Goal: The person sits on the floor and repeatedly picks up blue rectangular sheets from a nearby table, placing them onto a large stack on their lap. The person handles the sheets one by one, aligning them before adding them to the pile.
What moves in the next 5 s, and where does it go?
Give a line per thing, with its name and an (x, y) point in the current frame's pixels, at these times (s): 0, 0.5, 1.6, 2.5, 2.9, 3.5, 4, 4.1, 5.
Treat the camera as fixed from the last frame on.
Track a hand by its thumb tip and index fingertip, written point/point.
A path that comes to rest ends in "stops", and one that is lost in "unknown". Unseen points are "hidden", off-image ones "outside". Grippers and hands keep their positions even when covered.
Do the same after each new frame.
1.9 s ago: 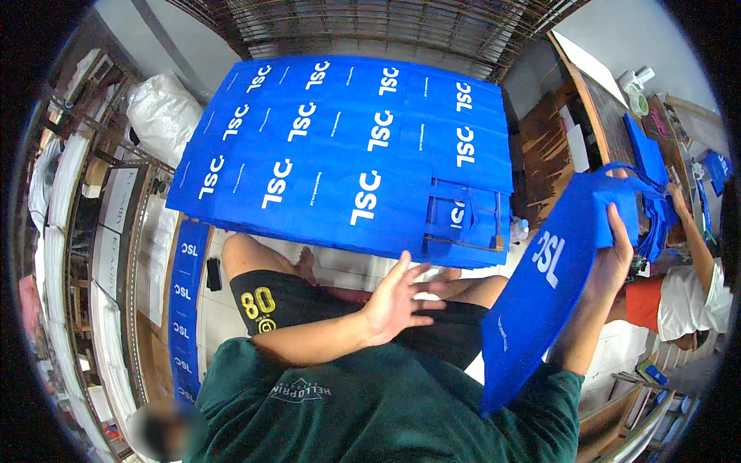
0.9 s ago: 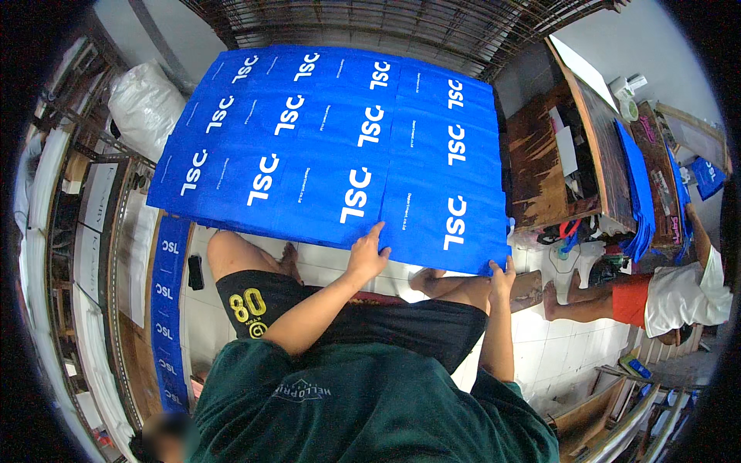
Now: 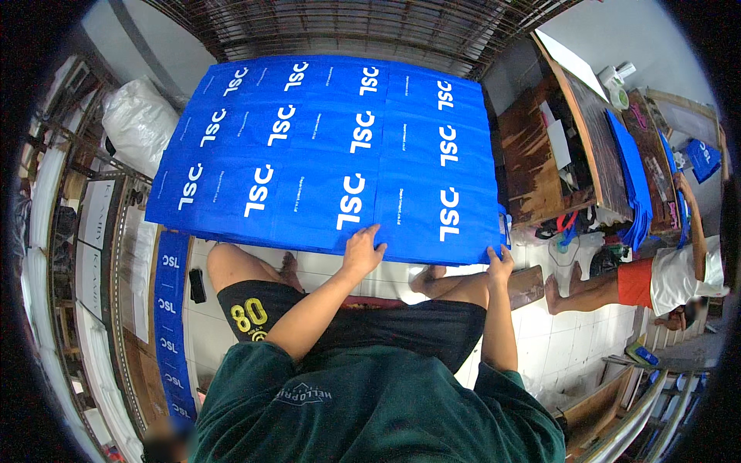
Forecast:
metal wire drying rack shelf: hidden hidden outside outside (324, 132) (329, 142) stops
right hand: (489, 249)/(498, 246) (491, 249)/(500, 246) (525, 39)/(539, 28) outside (409, 214)/(417, 213) (388, 286)/(389, 279) (386, 289)/(389, 278) (386, 289)/(389, 279) (379, 291)/(381, 279)

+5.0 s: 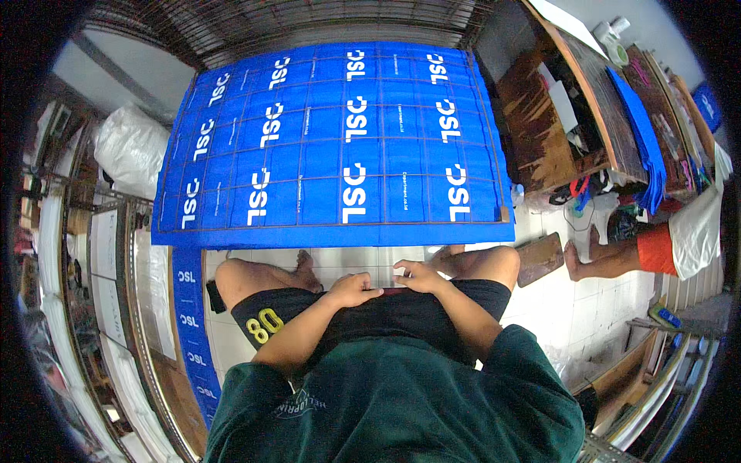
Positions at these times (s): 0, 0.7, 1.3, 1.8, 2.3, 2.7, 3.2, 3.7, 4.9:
blue DSL tote bag: hidden hidden hidden hidden hidden (654, 130) (660, 134) (708, 206) (302, 178)
left hand: (382, 294)/(365, 290) (381, 293)/(364, 289) (383, 295)/(367, 290) (381, 295)/(367, 287) (372, 292)/(361, 281) (355, 296)/(344, 285) (359, 293)/(350, 285) (479, 193)/(476, 188) (282, 200)/(278, 132)

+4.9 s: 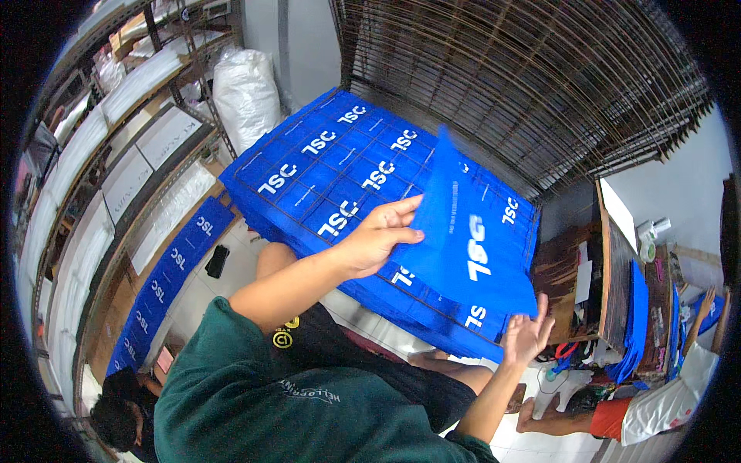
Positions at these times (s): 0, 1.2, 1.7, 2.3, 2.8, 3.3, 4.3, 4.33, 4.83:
blue DSL tote bag: (469, 237) (294, 212) (334, 93) (348, 113) stops
left hand: (424, 238)/(439, 199) (217, 173)/(235, 145) (269, 78)/(260, 73) (394, 242)/(393, 236) (399, 248)/(397, 240) (388, 272)/(393, 259) (357, 311)/(356, 312) (356, 311)/(356, 311) (357, 326)/(355, 322)
right hand: (557, 323)/(544, 298) (391, 235)/(400, 230) (392, 127)/(401, 123) (396, 136)/(399, 136) (393, 138)/(399, 137) (405, 135)/(401, 145) (462, 376)/(476, 376) stops

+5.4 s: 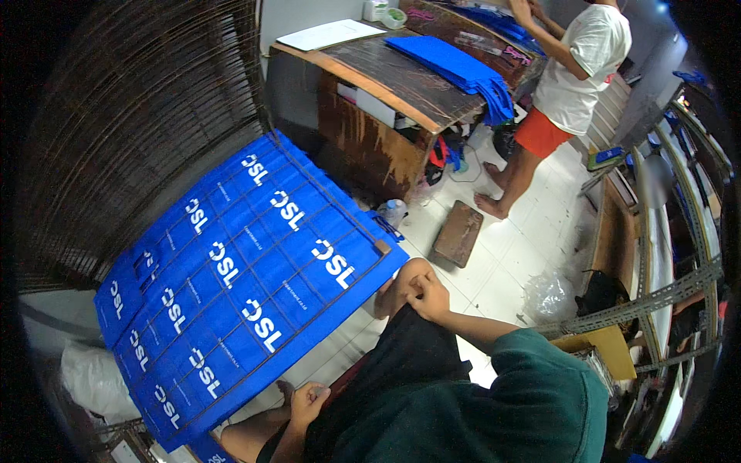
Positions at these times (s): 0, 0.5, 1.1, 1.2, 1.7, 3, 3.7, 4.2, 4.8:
blue DSL tote bag: hidden hidden (432, 68) (426, 70) (420, 139) (161, 249) (145, 264) stops
left hand: (327, 392)/(321, 389) (308, 402)/(303, 402) (308, 398)/(306, 400) (314, 395)/(312, 396) (287, 311)/(355, 280) (137, 306)/(135, 302) (133, 312)/(126, 311) (231, 408)/(219, 402) (352, 390)/(338, 371)
right hand: (410, 294)/(417, 284) (451, 162)/(458, 152) (493, 81)/(477, 83) (475, 80)/(472, 80) (468, 83)/(457, 56) (205, 198)/(209, 197) (205, 206)/(209, 206) (297, 211)/(297, 202) (427, 253)/(430, 247)

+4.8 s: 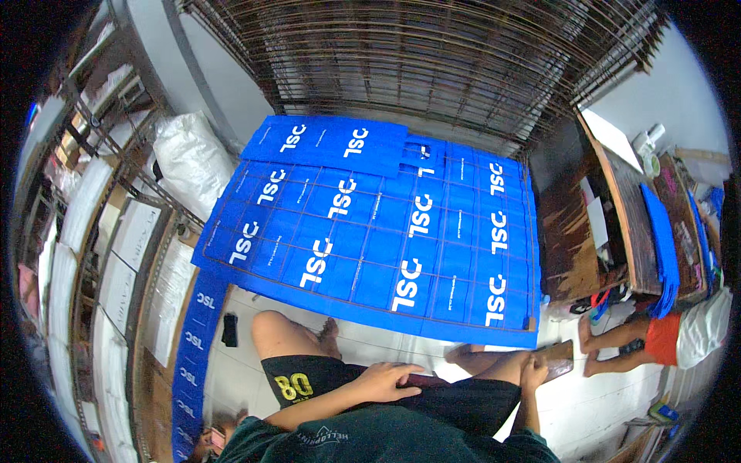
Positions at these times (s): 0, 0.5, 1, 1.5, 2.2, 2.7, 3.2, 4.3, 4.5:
left hand: (416, 392)/(420, 370) (405, 377)/(400, 361) (407, 379)/(401, 363) (409, 379)/(405, 363) (411, 368)/(397, 374) (403, 390)/(388, 385) (413, 376)/(405, 378) (406, 376)/(402, 370) (408, 376)/(402, 370)
right hand: (534, 353)/(539, 350) (529, 352)/(531, 351) (530, 349)/(532, 349) (530, 350)/(532, 348) (529, 349)/(533, 347) (527, 347)/(532, 347) (526, 347)/(530, 346) (527, 348)/(529, 348) (546, 344)/(546, 345)

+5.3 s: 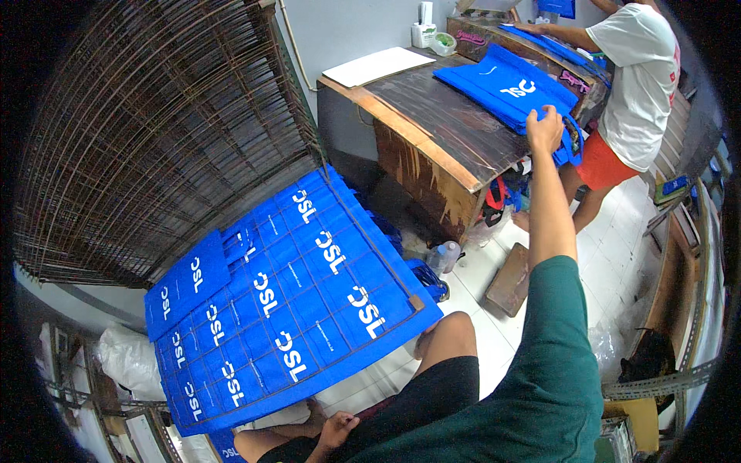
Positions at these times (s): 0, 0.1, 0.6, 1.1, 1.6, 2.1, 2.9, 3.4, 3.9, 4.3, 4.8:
blue DSL tote bag: (509, 86) (514, 88) (499, 92) (479, 167) (450, 235) (360, 324) (236, 237) (245, 240) (242, 242) (248, 239) (248, 240)
left hand: (358, 421)/(353, 420) (357, 421)/(353, 420) (377, 416)/(369, 410) (366, 258)/(406, 269) (387, 221)/(398, 215) (315, 333)/(316, 307) (225, 407)/(206, 397) (263, 446)/(257, 444) stops
right hand: (534, 113)/(548, 109) (533, 119)/(546, 107) (533, 111)/(532, 104) (553, 221)/(552, 201) (576, 298)/(566, 280) (492, 303)/(497, 283) (288, 221)/(286, 210) (288, 217)/(287, 204) (294, 213)/(290, 190) (301, 212)/(308, 190) (307, 212)/(323, 192)

